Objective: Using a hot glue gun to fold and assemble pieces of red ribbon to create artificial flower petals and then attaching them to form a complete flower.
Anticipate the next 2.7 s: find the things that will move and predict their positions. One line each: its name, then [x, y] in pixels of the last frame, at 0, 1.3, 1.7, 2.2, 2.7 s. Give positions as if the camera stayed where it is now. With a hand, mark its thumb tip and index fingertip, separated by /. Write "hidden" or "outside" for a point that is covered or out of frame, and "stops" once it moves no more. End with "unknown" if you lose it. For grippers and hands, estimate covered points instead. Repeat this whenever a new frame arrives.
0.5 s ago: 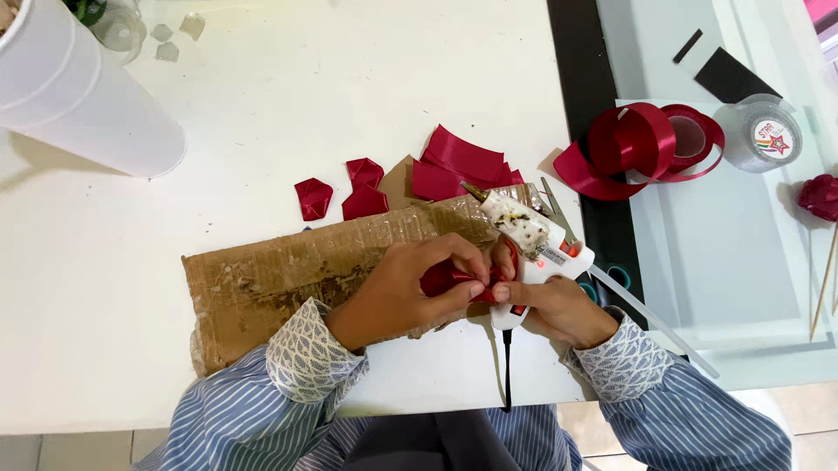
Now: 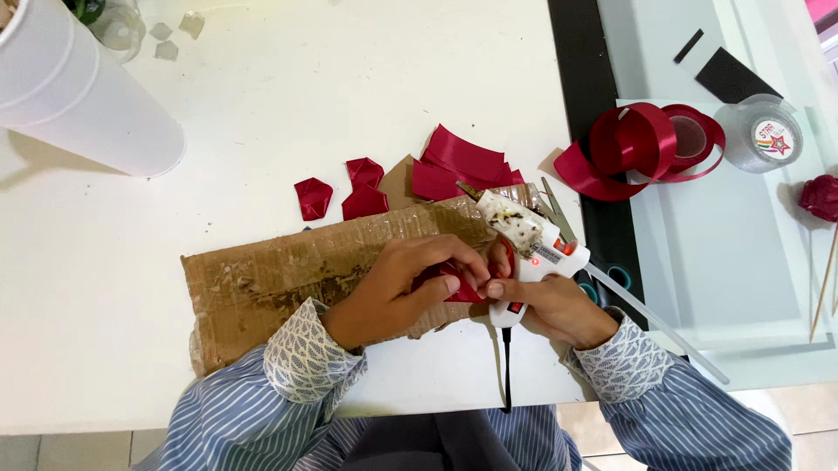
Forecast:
left hand: [462, 277]/[487, 278] [466, 283]/[493, 271] [465, 282]/[491, 269] [476, 293]/[494, 267] [469, 291]/[491, 266]
right hand: [488, 290]/[489, 269] [491, 299]/[497, 284] [471, 299]/[486, 275] [478, 299]/[490, 276] [482, 305]/[485, 272]

